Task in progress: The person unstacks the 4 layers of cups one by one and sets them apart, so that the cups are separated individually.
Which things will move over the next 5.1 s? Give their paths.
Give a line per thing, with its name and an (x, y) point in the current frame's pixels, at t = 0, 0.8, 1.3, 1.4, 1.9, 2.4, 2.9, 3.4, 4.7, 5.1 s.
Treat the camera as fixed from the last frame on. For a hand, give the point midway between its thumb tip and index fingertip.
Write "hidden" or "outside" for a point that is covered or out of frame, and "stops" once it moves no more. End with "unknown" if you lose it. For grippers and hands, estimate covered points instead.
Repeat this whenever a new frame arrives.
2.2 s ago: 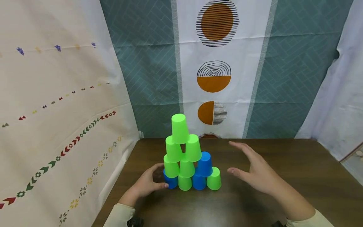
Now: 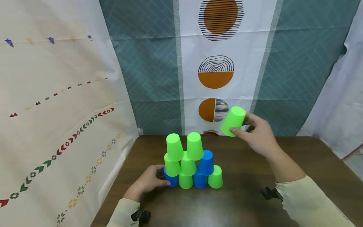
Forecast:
green plastic cup: (233, 121) (276, 143) (280, 148) (281, 149) (282, 149) (283, 150) (289, 148) stops
right hand: (231, 123) (274, 145) (279, 152) (280, 153) (280, 153) (280, 153) (280, 140) (250, 136) (201, 137) (195, 137)

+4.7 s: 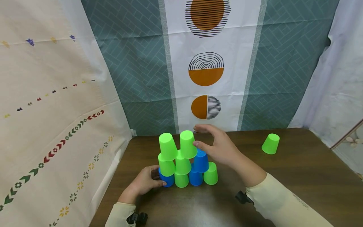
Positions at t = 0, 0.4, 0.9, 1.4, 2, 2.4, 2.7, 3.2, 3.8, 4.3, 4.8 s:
green plastic cup: (188, 144) (188, 144) (188, 144) (188, 143) (212, 136) (232, 136) (245, 138) (260, 142) (281, 146) (289, 148) (290, 150)
right hand: (193, 135) (187, 136) (184, 138) (184, 139) (210, 132) (231, 132) (243, 135) (260, 138) (280, 143) (288, 144) (292, 147)

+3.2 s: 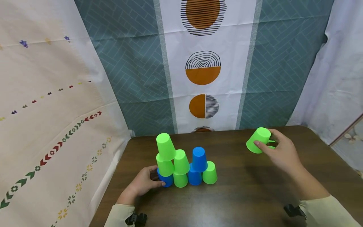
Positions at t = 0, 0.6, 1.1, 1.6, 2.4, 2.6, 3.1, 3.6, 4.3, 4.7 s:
green plastic cup: (258, 140) (279, 144) (287, 146) (289, 148) (288, 150) (288, 150) (288, 151) (283, 151) stops
right hand: (258, 137) (278, 141) (286, 142) (290, 145) (290, 147) (291, 148) (291, 147) (282, 133) (224, 132) (196, 137)

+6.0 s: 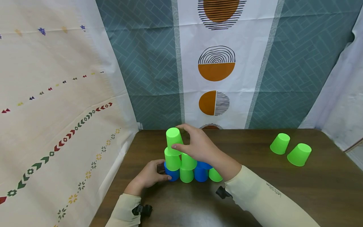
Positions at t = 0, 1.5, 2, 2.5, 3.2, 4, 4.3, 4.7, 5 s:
green plastic cup: (175, 141) (215, 134) (241, 135) (264, 141) (285, 148) (287, 156) (288, 158) (289, 158) (288, 161)
right hand: (172, 137) (215, 132) (241, 132) (265, 139) (287, 146) (291, 153) (291, 154) (292, 155) (291, 157)

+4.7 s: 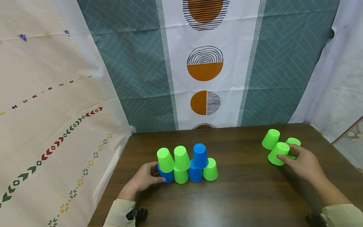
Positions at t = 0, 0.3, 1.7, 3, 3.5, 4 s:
right hand: (282, 150) (281, 152) (281, 154) (281, 153) (277, 146) (240, 147)

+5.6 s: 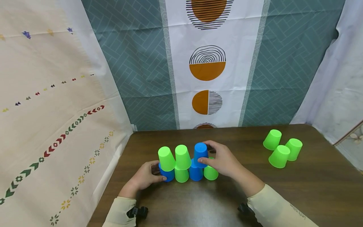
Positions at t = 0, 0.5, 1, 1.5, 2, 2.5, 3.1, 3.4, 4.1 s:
blue plastic cup: (200, 154) (200, 154) (215, 146) (247, 147) (283, 147) (307, 155) (307, 163) (303, 164) (298, 166)
right hand: (198, 152) (199, 151) (214, 144) (247, 144) (285, 145) (309, 153) (312, 161) (308, 162) (301, 163)

